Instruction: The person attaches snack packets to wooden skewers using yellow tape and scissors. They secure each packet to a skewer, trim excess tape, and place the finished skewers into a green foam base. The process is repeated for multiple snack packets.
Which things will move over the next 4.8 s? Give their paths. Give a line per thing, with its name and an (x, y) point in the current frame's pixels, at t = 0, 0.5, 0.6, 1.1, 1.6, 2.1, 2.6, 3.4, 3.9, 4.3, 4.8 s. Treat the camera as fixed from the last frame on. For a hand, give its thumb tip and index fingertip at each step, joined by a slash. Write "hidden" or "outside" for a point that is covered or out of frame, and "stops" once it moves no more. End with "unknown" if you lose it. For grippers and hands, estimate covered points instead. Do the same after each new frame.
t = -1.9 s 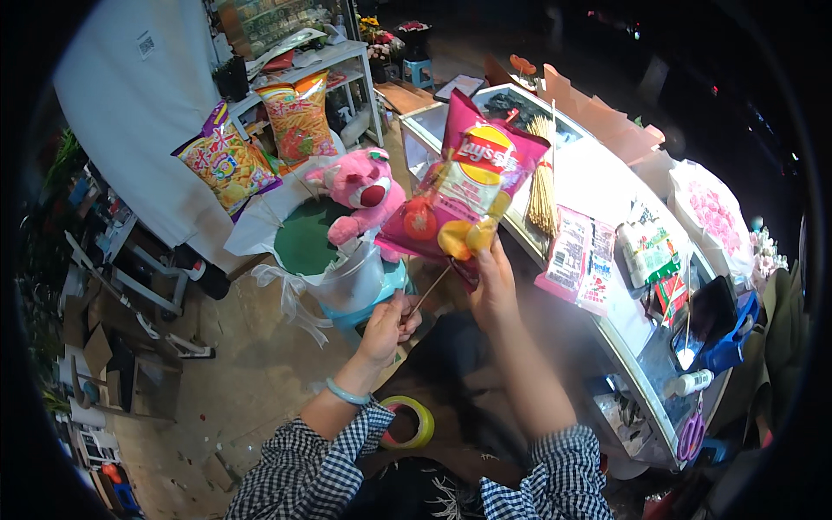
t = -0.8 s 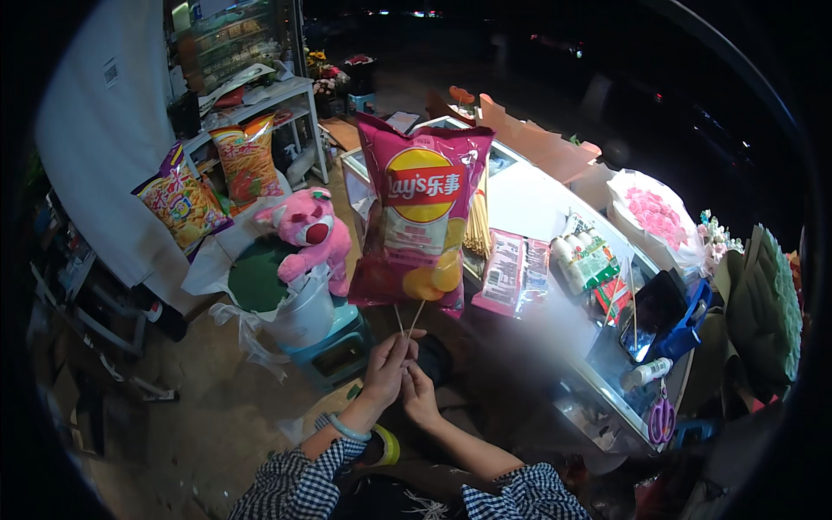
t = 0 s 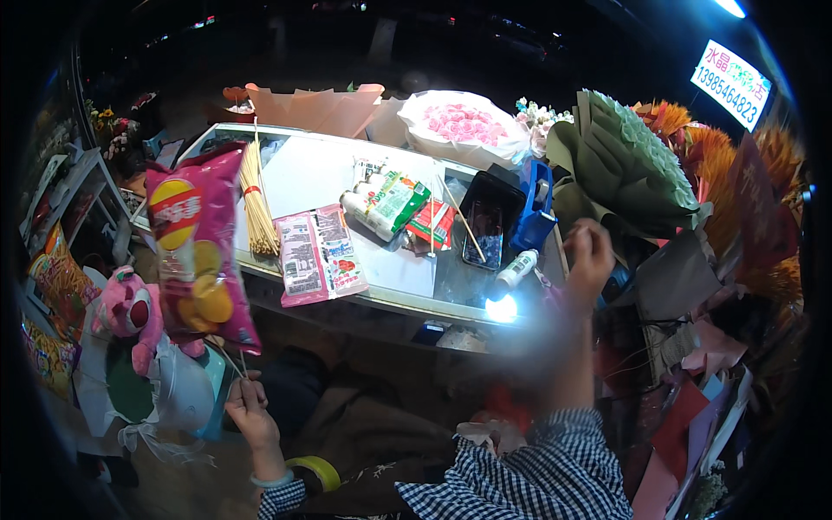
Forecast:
magenta Lay's chip bag on skewers: (202, 244) (222, 241) (220, 241) (231, 213) (282, 188) (258, 214) (318, 219) (276, 186) (233, 217) (267, 214) (299, 190)
left hand: (243, 377)/(257, 375) (250, 381)/(257, 366) (246, 379)/(253, 364) (270, 371)/(266, 344) (306, 373)/(299, 342) (286, 374)/(287, 350) (298, 384)/(306, 381) (291, 390)/(297, 388) (290, 388)/(306, 388) (287, 390)/(303, 395) (280, 387)/(289, 390)
right hand: (580, 235)/(575, 230) (559, 189)/(561, 186) (573, 197)/(577, 191) (561, 243)/(566, 244) (306, 368)/(308, 361) (302, 380)/(290, 340) (313, 392)/(300, 385) (299, 393)/(305, 389) (299, 386)/(302, 379) (303, 389)/(306, 396) (292, 384)/(289, 370)

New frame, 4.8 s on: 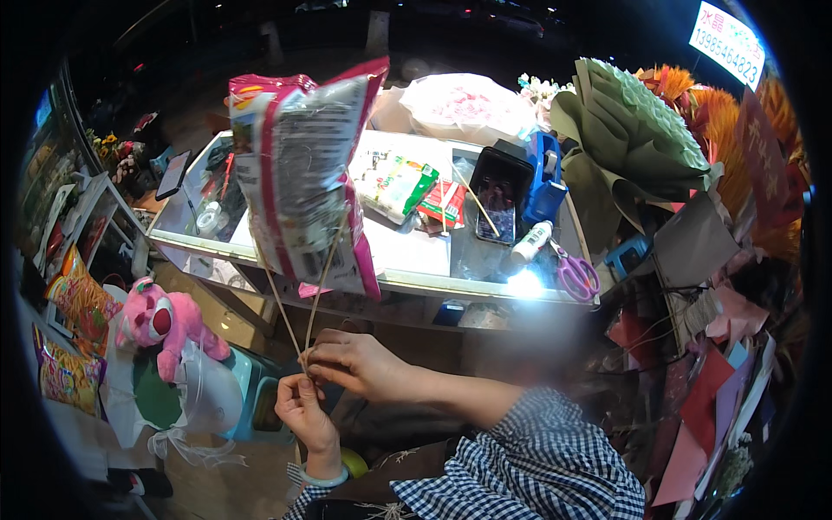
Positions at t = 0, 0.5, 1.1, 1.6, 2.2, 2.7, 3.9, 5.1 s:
magenta Lay's chip bag on skewers: (306, 182) (311, 208) (261, 205) (263, 168) (274, 201) (186, 326) (192, 304) (147, 439)
purple-handled scissors: (576, 273) (576, 273) (576, 273) (576, 273) (576, 273) (576, 273) (576, 273) (592, 297)
left hand: (303, 377)/(312, 380) (309, 374)/(318, 376) (314, 373)/(325, 364) (311, 376)/(327, 379) (300, 372)/(301, 343) (275, 375)/(300, 370) (345, 395)/(354, 389) (251, 395)/(256, 390)
right hand: (313, 373)/(309, 359) (323, 375)/(320, 363) (325, 379)/(321, 369) (321, 372)/(317, 371) (337, 376)/(338, 366) (334, 411)/(335, 404) (339, 423)/(337, 419) (577, 310)/(587, 275)

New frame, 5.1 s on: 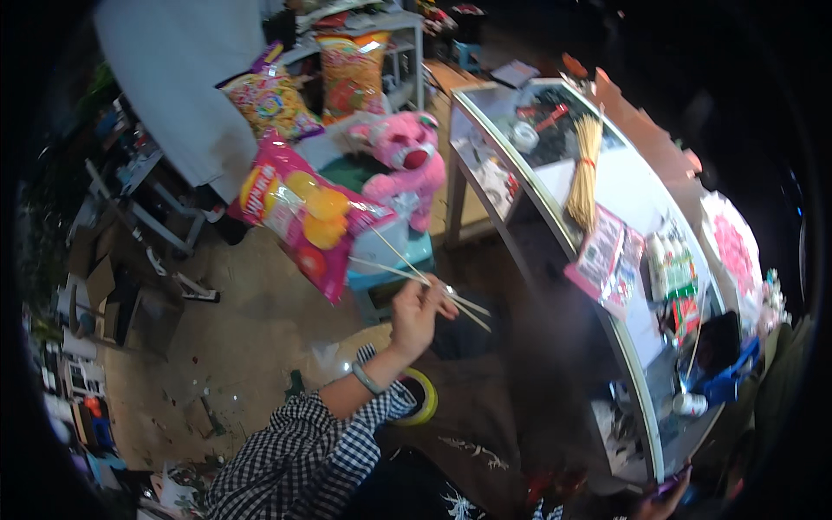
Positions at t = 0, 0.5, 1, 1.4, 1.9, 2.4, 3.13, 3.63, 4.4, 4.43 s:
magenta Lay's chip bag on skewers: (302, 212) (354, 215) (405, 207) (431, 226) (456, 224) (291, 76) (326, 81) (327, 85) (316, 95) (316, 96)
purple-handled scissors: (672, 484) (500, 359) (508, 381) (532, 376) (516, 351) (525, 376) (512, 387) (521, 389) stops
left hand: (437, 284)/(442, 285) (460, 286)/(466, 287) (473, 306)/(477, 309) (479, 329)/(481, 334) (493, 359)/(499, 360) (347, 175)/(347, 181) (348, 173)/(349, 177) (344, 160)/(345, 164) (343, 169)/(343, 171) (343, 170)/(343, 172)
right hand: (660, 481)/(686, 466) (488, 359)/(480, 343) (486, 384)/(488, 373) (503, 383)/(520, 360) (492, 364)/(497, 342) (504, 371)/(511, 355) (491, 388)/(498, 374) (502, 387)/(509, 376) stops

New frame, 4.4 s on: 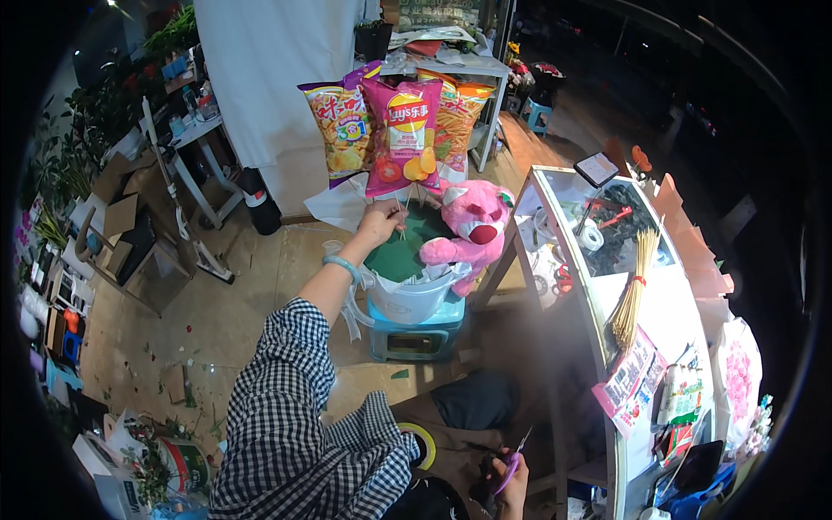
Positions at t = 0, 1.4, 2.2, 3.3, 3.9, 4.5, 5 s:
purple-handled scissors: (510, 468) outside outside stops
yellow tape roll: (415, 447) (415, 447) (409, 452) (418, 470) (406, 447) (406, 447) (438, 459)
single wooden skewer: hidden hidden hidden (644, 322) (522, 458) (361, 415) (431, 420)
left hand: (403, 213)/(402, 215) (400, 229)/(397, 225) (420, 457)/(423, 416) (432, 486)/(438, 460) (439, 427)/(448, 417) (423, 423)/(426, 420) (433, 423)/(429, 430)

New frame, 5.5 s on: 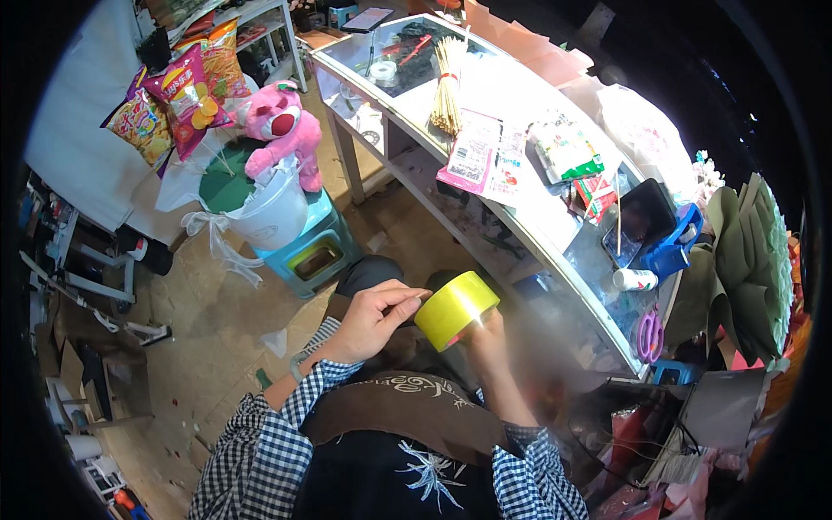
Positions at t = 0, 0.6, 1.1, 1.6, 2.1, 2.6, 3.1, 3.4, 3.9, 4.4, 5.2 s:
yellow tape roll: (456, 309) (434, 297) (421, 288) (422, 348) (417, 350) (413, 347) (429, 328) (429, 319) (427, 343) stops
light pink snack packet: (485, 157) (485, 157) (485, 157) (485, 157) (485, 157) (485, 157) (485, 157) (485, 157) (488, 156) (492, 158) (481, 226)
single wooden skewer: (419, 295) (400, 305) (372, 308) (346, 311) (359, 310) (405, 331) (349, 306) (363, 270) (392, 199) (384, 135) (368, 257)
left hand: (415, 304)/(424, 293) (423, 306)/(424, 305) (418, 291)/(415, 293) (431, 345)/(429, 314) (423, 331)/(410, 306) (416, 341)/(412, 329) (432, 333)/(415, 314) (425, 299)/(412, 302) (458, 221)/(471, 180) (455, 160)/(467, 146) (440, 188)/(449, 206)
right hand: (463, 307)/(459, 293) (443, 310)/(415, 317) (422, 326)/(418, 313) (429, 352)/(431, 341) (415, 361)/(423, 340) (419, 356)/(427, 333) (443, 332)/(441, 320) (465, 323)/(454, 304) (428, 343)/(436, 339) (421, 352)/(425, 345) (521, 267)/(510, 244)

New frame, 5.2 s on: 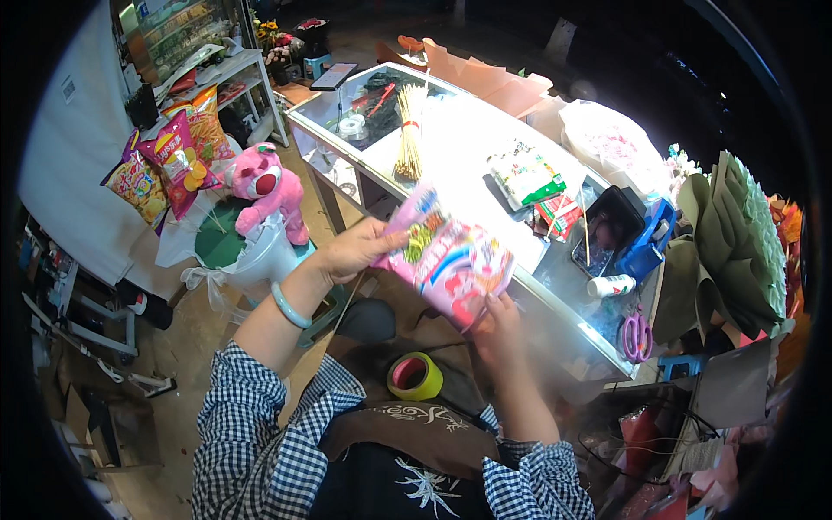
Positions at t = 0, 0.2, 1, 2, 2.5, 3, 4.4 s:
yellow tape roll: (415, 377) (415, 377) (415, 377) (410, 375) (416, 375) (449, 360) (459, 370)
light pink snack packet: (446, 260) (441, 263) (443, 230) (465, 182) (458, 189) stops
single wooden skewer: (348, 299) (347, 306) hidden (380, 200) (368, 236) hidden (402, 344)
left hand: (405, 231)/(416, 246) (390, 225)/(403, 245) (439, 290)/(442, 272) (444, 208)/(440, 205) (429, 251)/(437, 218) (440, 352)/(444, 336) (452, 402)/(446, 385)
right hand: (489, 292)/(479, 272) (482, 288)/(476, 273) (449, 292)/(452, 279) (401, 398)/(408, 387) (417, 397)/(417, 387) (476, 341)/(463, 351) (456, 348)/(459, 338)

